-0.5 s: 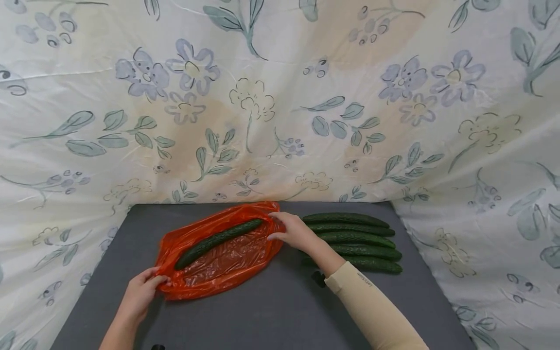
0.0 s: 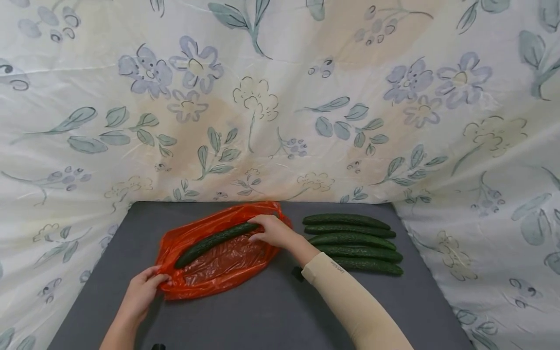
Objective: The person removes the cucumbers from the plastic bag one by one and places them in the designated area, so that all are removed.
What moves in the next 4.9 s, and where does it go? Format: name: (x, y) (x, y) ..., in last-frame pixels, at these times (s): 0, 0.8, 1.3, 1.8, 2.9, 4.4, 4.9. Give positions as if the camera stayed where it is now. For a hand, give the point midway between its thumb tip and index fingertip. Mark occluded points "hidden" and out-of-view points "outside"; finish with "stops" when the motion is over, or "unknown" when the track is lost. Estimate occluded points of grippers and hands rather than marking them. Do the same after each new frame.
long green cucumber: (217, 239) (218, 241) (218, 243) (216, 240) (232, 233) (278, 230) (299, 235)
right hand: (250, 232) (250, 235) (250, 234) (246, 229) (262, 225) (310, 226) (331, 233)

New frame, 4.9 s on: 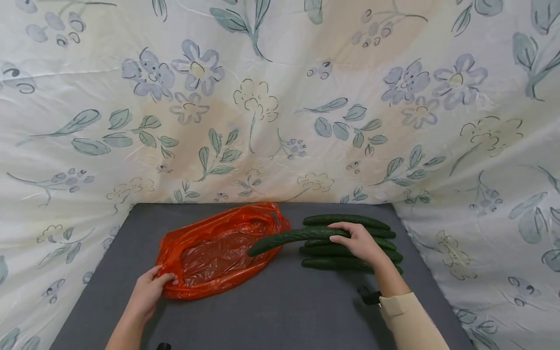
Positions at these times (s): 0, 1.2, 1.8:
long green cucumber: (299, 234) (346, 260) (359, 271)
right hand: (331, 233) (381, 263) (392, 276)

